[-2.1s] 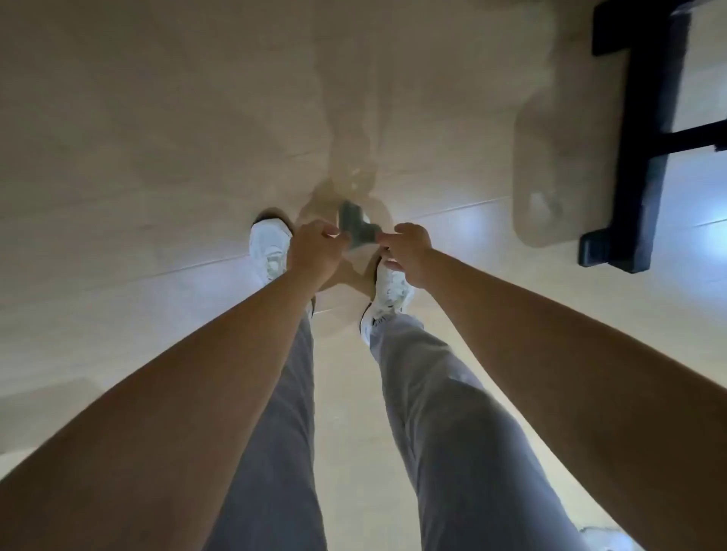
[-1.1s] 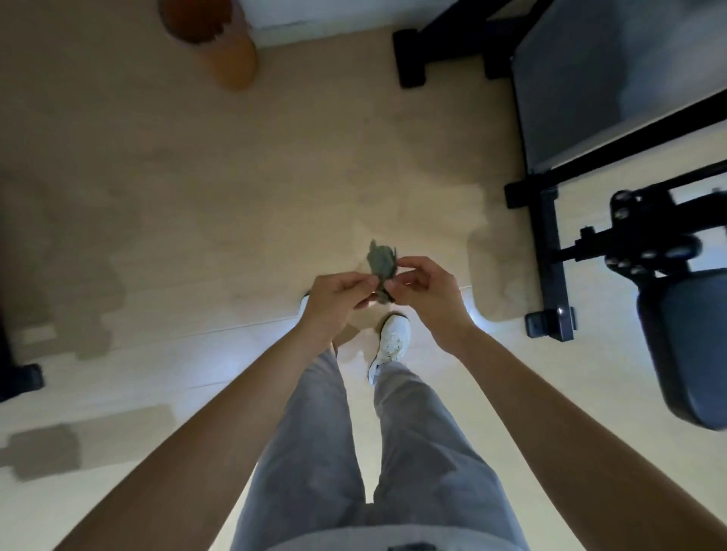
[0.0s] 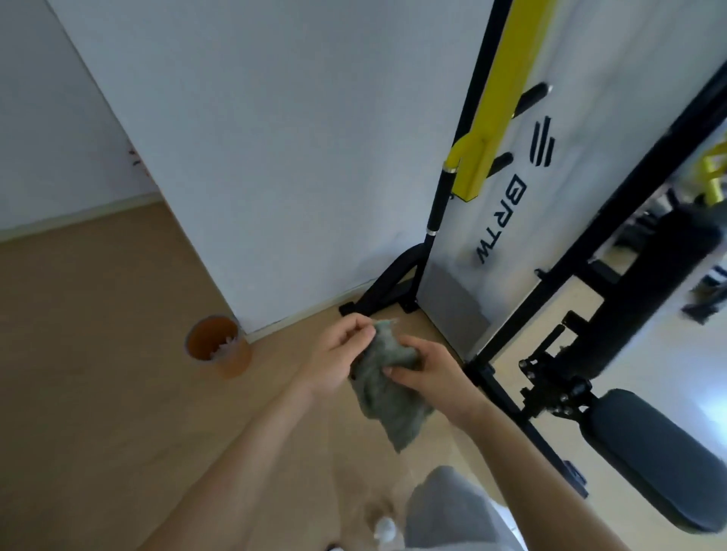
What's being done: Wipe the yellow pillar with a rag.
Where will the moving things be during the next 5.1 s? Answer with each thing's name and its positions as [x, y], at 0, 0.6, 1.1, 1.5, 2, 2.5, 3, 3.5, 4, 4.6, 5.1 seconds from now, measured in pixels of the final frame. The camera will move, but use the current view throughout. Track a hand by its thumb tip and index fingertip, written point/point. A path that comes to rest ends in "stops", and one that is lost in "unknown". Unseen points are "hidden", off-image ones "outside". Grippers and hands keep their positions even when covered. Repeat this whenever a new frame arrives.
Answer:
gray-green rag: [389, 386] [469, 184] [461, 140] [458, 148] [485, 128] [497, 80] [523, 2] outside outside outside [504, 87]
left hand: [373, 329]/[380, 341] [448, 152]/[455, 151] [441, 126]/[451, 120] [457, 144]/[459, 136] [479, 125]/[478, 118] [500, 63]/[497, 51] outside outside outside outside [499, 74]/[495, 58]
right hand: [382, 368]/[378, 348] [494, 180]/[496, 175] [481, 136]/[485, 129] [457, 158]/[466, 148] [490, 136]/[506, 115] [514, 83]/[536, 50] outside outside outside outside [507, 105]/[525, 81]

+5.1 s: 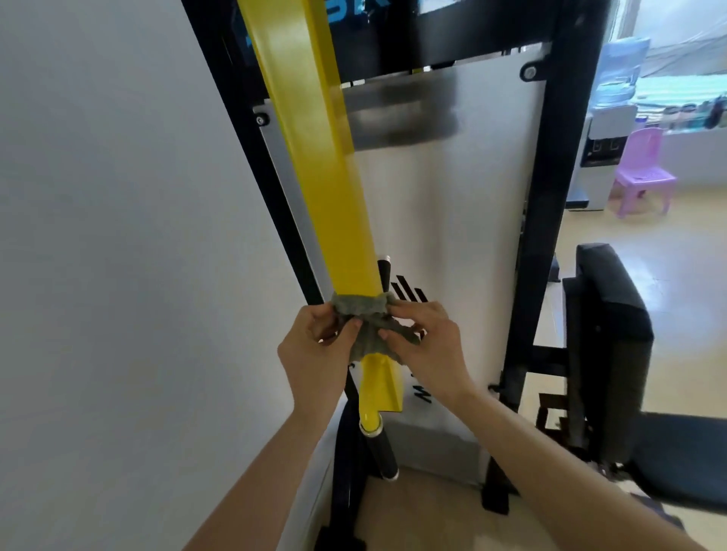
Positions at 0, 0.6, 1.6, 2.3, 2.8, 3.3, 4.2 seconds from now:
gray-green rag: [370, 325] [385, 376] [404, 387] [402, 382] [410, 368] [409, 383] [392, 391]
left hand: [354, 316]/[341, 310] [384, 365]/[370, 362] [409, 400]/[399, 390] [375, 399]/[363, 382] [379, 403]/[366, 384] [376, 411]/[362, 391] [375, 403]/[358, 385]
right hand: [383, 333]/[386, 305] [398, 389]/[391, 368] [414, 388]/[400, 373] [402, 385]/[388, 355] [397, 360]/[387, 336] [407, 346]/[389, 345] [402, 379]/[392, 361]

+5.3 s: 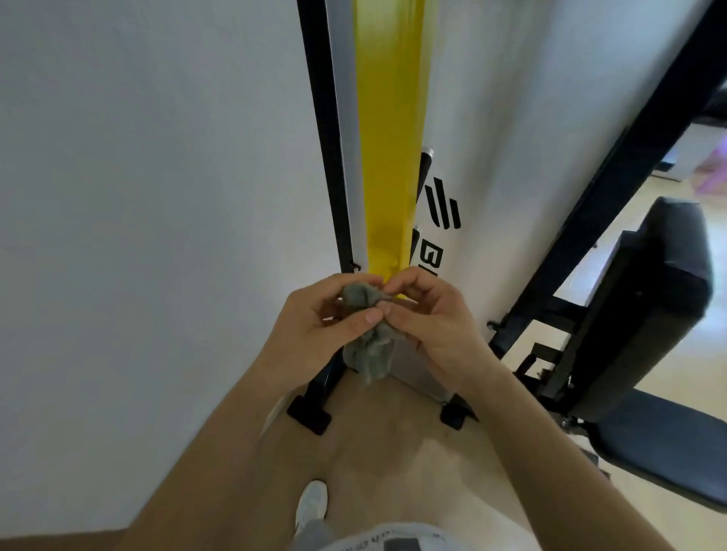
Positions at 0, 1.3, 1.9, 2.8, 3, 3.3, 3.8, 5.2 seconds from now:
gray-green rag: [368, 335] [367, 287] [365, 264] [362, 106] [360, 157] [351, 87] outside hidden
left hand: [376, 312]/[379, 279] [375, 291]/[369, 279] [364, 262]/[365, 258] [359, 88]/[362, 90] [363, 131]/[364, 134] [339, 44]/[361, 45] outside unknown
right hand: [377, 307]/[381, 295] [365, 312]/[382, 286] [375, 270]/[420, 251] [381, 157]/[419, 121] [381, 156]/[416, 118] [383, 81]/[437, 30] outside unknown

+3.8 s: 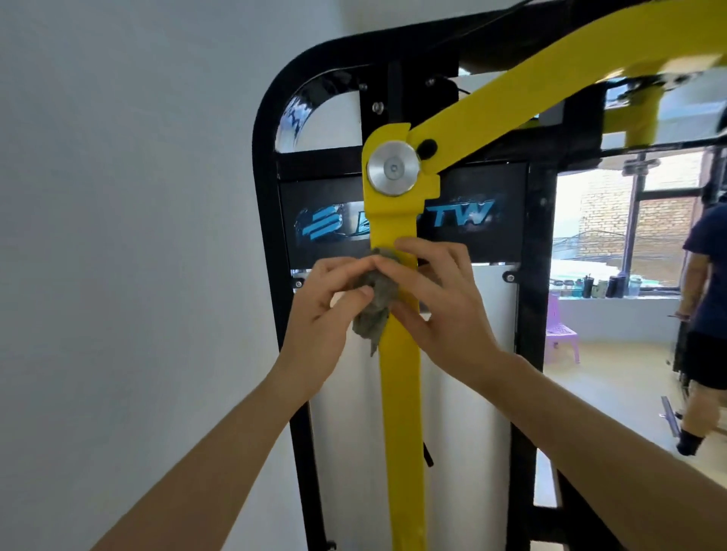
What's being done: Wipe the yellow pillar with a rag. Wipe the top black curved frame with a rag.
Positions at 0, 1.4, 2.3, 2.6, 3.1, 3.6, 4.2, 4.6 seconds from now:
gray-green rag: [375, 302] [416, 143] [497, 134] [578, 91] [719, 53] [663, 55] [523, 104] [485, 142]
left hand: [360, 285]/[376, 260] [384, 38]/[385, 46] [504, 109]/[499, 84] [584, 63]/[594, 12] outside [683, 42]/outside [504, 89]/[524, 60] [470, 129]/[471, 117]
right hand: [390, 291]/[385, 252] [467, 64]/[480, 51] [520, 106]/[500, 61] [613, 75]/[613, 6] outside [702, 61]/outside [564, 104]/[568, 81] [528, 142]/[525, 127]

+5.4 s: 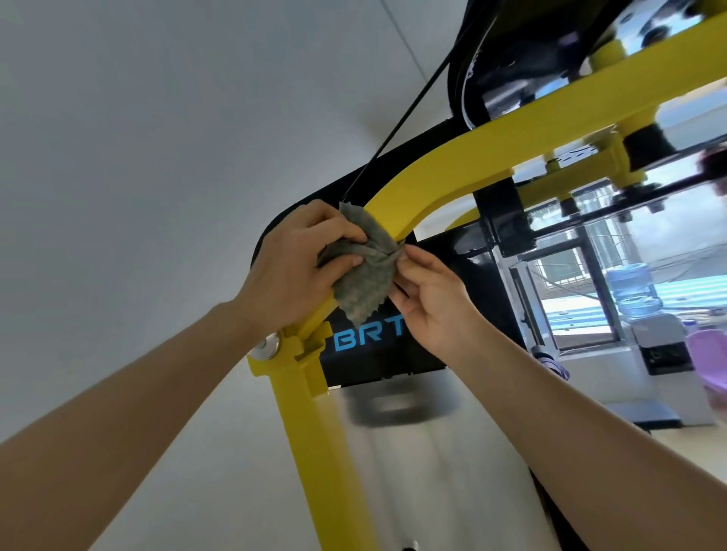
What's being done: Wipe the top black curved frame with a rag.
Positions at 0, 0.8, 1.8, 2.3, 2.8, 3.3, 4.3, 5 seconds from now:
gray-green rag: [365, 264] [434, 203] [496, 154] [349, 244] [255, 317] [220, 340] [268, 282] [331, 207]
left hand: [358, 253]/[360, 236] [421, 218]/[425, 187] [459, 166]/[472, 123] [337, 243]/[325, 261] [255, 316]/[264, 319] [204, 318]/[205, 320] [231, 275]/[227, 265] [308, 209]/[305, 217]
right hand: [396, 261]/[392, 248] [476, 202]/[475, 190] [526, 170]/[534, 138] [347, 233]/[346, 217] [255, 302]/[264, 306] [225, 300]/[231, 299] [275, 232]/[277, 232] [332, 193]/[352, 163]

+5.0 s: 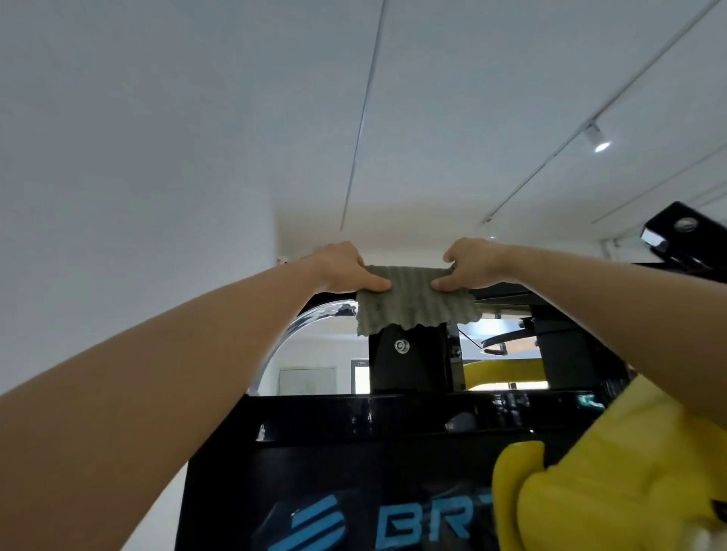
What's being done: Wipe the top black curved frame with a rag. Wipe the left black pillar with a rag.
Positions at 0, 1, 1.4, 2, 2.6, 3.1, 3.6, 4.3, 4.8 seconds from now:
gray-green rag: [411, 298] [303, 321] [236, 391] [245, 429] [364, 416] [303, 422] [206, 473] outside outside
left hand: [392, 285]/[356, 291] [281, 316]/[277, 292] [224, 399]/[218, 375] [224, 456]/[223, 408] [351, 420]/[348, 379] [275, 426]/[269, 399] [189, 497]/[166, 483] outside outside
right hand: [430, 283]/[451, 263] [308, 306]/[296, 284] [229, 353]/[218, 335] [277, 431]/[273, 390] [384, 409]/[406, 405] [322, 433]/[329, 380] [225, 484]/[225, 423] outside outside

